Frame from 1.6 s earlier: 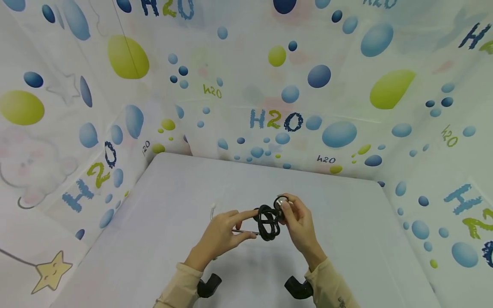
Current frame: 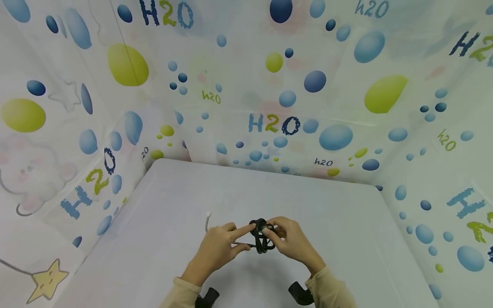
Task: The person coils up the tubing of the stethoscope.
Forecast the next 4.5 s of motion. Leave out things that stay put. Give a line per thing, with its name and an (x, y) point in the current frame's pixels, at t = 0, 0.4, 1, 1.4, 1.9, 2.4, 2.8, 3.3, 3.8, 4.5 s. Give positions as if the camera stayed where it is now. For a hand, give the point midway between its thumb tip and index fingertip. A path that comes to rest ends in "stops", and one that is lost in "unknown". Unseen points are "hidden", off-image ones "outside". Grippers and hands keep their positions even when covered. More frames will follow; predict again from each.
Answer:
left hand: (247, 238) (246, 239) (248, 239) (245, 240) (241, 241) (241, 242) (241, 241) (240, 241) (239, 244) (242, 249)

